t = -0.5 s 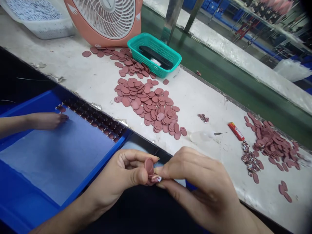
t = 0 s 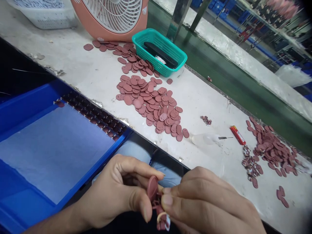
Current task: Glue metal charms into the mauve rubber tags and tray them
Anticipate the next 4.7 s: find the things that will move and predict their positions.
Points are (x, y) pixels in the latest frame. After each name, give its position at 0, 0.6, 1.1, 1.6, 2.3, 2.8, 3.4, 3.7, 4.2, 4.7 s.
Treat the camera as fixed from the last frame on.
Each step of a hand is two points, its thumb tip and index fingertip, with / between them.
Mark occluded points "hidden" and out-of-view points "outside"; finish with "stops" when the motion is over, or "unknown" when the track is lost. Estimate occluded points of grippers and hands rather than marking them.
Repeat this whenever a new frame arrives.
mauve rubber tag: (153, 188) (151, 176) (148, 167) (149, 166) (148, 164) (145, 156) (120, 132) (86, 124) (74, 124) (71, 119)
small metal charm: (160, 189) (157, 193) (155, 169) (153, 169) (151, 168) (151, 158) (111, 141) (79, 129) (65, 126) (63, 121)
left hand: (163, 204)/(164, 177) (151, 189)/(159, 173) (148, 164)/(156, 164) (146, 166)/(153, 167) (148, 163)/(155, 165) (139, 151)/(154, 153) (120, 141)/(118, 143) (83, 127)/(84, 130) (68, 125)/(68, 125) (69, 120)/(66, 120)

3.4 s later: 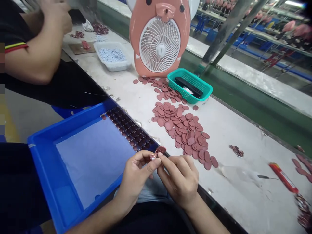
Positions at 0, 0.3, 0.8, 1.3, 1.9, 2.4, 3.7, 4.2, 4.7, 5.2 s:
mauve rubber tag: (160, 150) (129, 137) (112, 134) (110, 129) (111, 125) stops
small metal charm: (153, 157) (123, 140) (106, 135) (105, 130) (107, 124) (106, 123) stops
left hand: (161, 158)/(156, 159) (128, 140)/(125, 141) (109, 134)/(108, 134) (109, 130)/(106, 129) (110, 124)/(107, 123) (110, 124)/(107, 123) (106, 120)/(103, 117) (107, 121)/(103, 118) (107, 119)/(103, 117) (110, 123)/(107, 121)
right hand: (161, 161)/(160, 155) (165, 164)/(163, 158) (186, 159)/(184, 157) (185, 159)/(183, 157) (185, 159)/(182, 157) (184, 159)/(182, 157) (183, 159)/(182, 157) stops

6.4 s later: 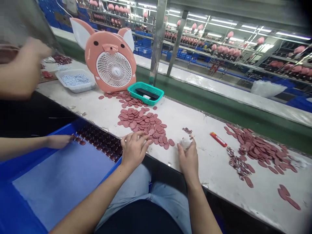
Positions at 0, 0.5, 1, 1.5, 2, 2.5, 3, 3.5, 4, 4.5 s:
translucent glue bottle: (185, 144) (183, 151) (157, 157) (162, 160) (181, 161) (167, 161) (170, 164) (171, 163) stops
mauve rubber tag: hidden (151, 142) (144, 160) (130, 150) (136, 152) (137, 154) (138, 154) (138, 154) (138, 154) (139, 156)
left hand: (150, 142)/(153, 135) (153, 143)/(151, 145) (142, 163)/(148, 160) (128, 150)/(134, 147) (134, 152)/(140, 150) (137, 155)/(141, 151) (137, 155)/(142, 152) (136, 154)/(142, 151) (137, 155)/(141, 151) (138, 156)/(142, 152)
right hand: (179, 143)/(190, 136) (171, 149)/(179, 142) (145, 159)/(152, 155) (160, 162)/(165, 154) (168, 173)/(172, 159) (168, 167)/(166, 155) (170, 166)/(167, 158) (170, 165)/(168, 157) (172, 166)/(170, 157) (169, 164)/(166, 156)

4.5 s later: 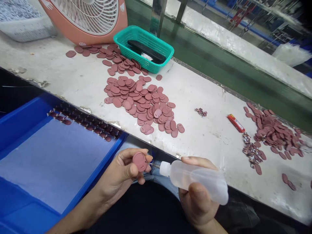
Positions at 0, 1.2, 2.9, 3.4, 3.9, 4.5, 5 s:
translucent glue bottle: (196, 179) (195, 121) stops
mauve rubber tag: (140, 162) (156, 161) (144, 174) (140, 190) (136, 183) (129, 173) hidden
small metal charm: hidden hidden (149, 183) (144, 192) (139, 201) (132, 182) hidden
left hand: (138, 167)/(144, 152) (138, 155)/(141, 144) (147, 178)/(151, 173) (150, 212)/(154, 186) (144, 200)/(152, 182) (142, 170)/(149, 166) (135, 167)/(146, 163)
right hand: (192, 184)/(184, 163) (201, 103)/(201, 102) (157, 185)/(149, 180) unknown

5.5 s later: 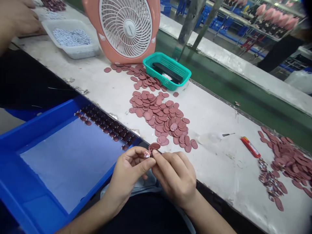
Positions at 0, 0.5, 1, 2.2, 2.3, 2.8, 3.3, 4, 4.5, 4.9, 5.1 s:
translucent glue bottle: (210, 138) (210, 138) (210, 138) (224, 152) (218, 160) (196, 175) (217, 179) (235, 210) (237, 214) (236, 211) (233, 211)
mauve rubber tag: (155, 147) (92, 131) (91, 127) (99, 128) stops
small metal charm: (147, 155) (85, 134) (86, 126) (95, 124) stops
mauve rubber tag: hidden hidden hidden (163, 152) (166, 160) (178, 195) (164, 172) (169, 177) stops
left hand: (157, 159)/(149, 157) (96, 129)/(94, 131) (91, 125)/(89, 125) (158, 151)/(160, 152) (163, 155)/(163, 160) (176, 204)/(175, 194) (161, 173)/(167, 167) (170, 179)/(173, 173) (170, 182)/(171, 173) (169, 183)/(170, 173) (166, 182)/(169, 172)
right hand: (155, 160)/(154, 152) (159, 169)/(154, 164) (175, 163)/(169, 158) (217, 152)/(215, 145) (202, 162)/(206, 152) (180, 195)/(185, 171) (210, 183)/(211, 164) (236, 228)/(218, 187) (235, 231)/(217, 191) (235, 230)/(218, 188) (232, 219)/(215, 189)

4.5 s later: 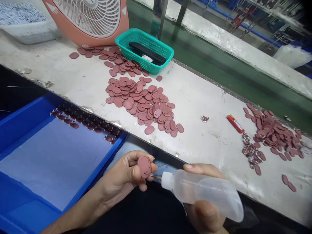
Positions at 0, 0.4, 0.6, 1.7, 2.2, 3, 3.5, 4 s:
translucent glue bottle: (206, 191) (204, 189) (203, 189) (215, 155) (193, 105) stops
mauve rubber tag: (144, 167) (143, 166) (143, 166) (138, 160) (142, 160) (148, 161) (150, 164) (150, 163)
small metal charm: hidden hidden hidden hidden hidden (184, 147) (159, 162) (156, 163)
left hand: (141, 170)/(150, 161) (141, 172)/(149, 161) (139, 171)/(148, 160) (139, 161)/(141, 152) unknown
right hand: (202, 208)/(191, 171) (202, 207)/(191, 169) (202, 197)/(190, 169) (257, 156)/(203, 141) (189, 105)/(195, 98) (184, 148)/(177, 144) (157, 169)/(158, 163) (155, 170)/(157, 164)

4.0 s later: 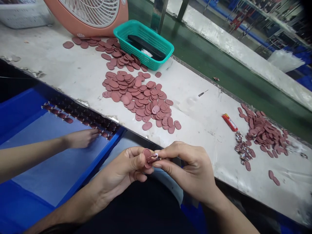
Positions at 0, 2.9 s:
right hand: (153, 165)/(155, 158) (246, 89)/(248, 89)

